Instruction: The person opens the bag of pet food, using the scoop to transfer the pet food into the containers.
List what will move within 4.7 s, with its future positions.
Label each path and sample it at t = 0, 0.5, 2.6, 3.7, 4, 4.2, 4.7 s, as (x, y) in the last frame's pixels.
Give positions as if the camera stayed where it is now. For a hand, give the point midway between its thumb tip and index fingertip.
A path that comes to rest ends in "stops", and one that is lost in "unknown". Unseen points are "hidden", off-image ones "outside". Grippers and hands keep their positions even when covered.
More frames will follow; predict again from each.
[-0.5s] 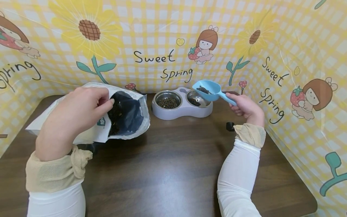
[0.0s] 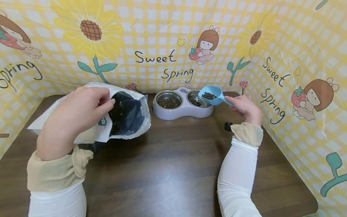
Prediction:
light blue plastic scoop: (213, 95) (211, 95) (210, 93) (220, 89) (221, 93) (223, 96) (222, 101)
right hand: (222, 103) (218, 102) (214, 96) (224, 96) (225, 101) (227, 104) (225, 108)

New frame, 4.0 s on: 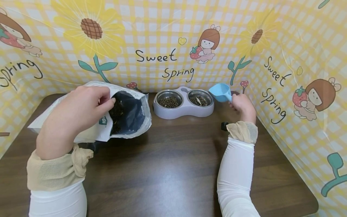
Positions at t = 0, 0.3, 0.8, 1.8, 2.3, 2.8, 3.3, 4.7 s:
light blue plastic scoop: (222, 93) (224, 96) (223, 100) (222, 99) stops
right hand: (226, 101) (228, 103) (226, 107) (221, 114) (220, 115) (220, 101) (181, 96) (140, 114)

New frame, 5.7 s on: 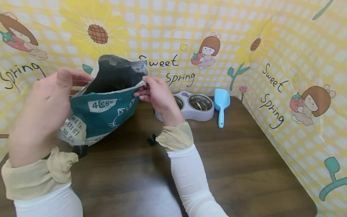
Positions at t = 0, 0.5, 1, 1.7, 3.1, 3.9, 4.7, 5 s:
teal and white pet food bag: (104, 106) (104, 103) (106, 102) (107, 100) (109, 94) stops
left hand: (81, 76) (82, 81) (77, 78) (73, 74) (66, 55) (60, 59) (55, 56) (60, 56)
right hand: (137, 82) (135, 77) (143, 72) (134, 66) (139, 66) stops

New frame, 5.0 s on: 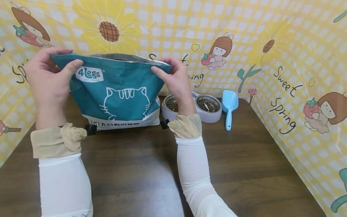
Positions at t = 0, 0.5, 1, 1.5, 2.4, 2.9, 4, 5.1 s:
teal and white pet food bag: (117, 93) (120, 94) (121, 95) (120, 95) (121, 96) (121, 96) (125, 97) (125, 97)
left hand: (72, 53) (95, 56) (94, 57) (101, 61) (111, 63) (113, 63) (126, 65) (126, 66)
right hand: (149, 65) (143, 64) (143, 65) (137, 65) (129, 65) (129, 67) (132, 69) (150, 73)

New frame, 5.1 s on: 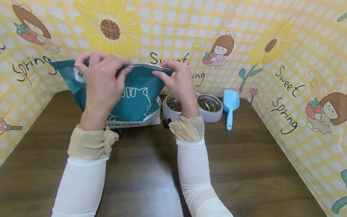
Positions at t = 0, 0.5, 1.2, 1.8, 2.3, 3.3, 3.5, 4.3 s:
teal and white pet food bag: (126, 95) (124, 95) (121, 94) (119, 94) (117, 94) (117, 91) (116, 90) (109, 84)
left hand: (127, 63) (123, 63) (111, 62) (94, 60) (75, 56) (68, 57) (68, 57) (61, 56)
right hand: (150, 72) (151, 70) (150, 69) (151, 70) (151, 70) (154, 70) (154, 78) (140, 77)

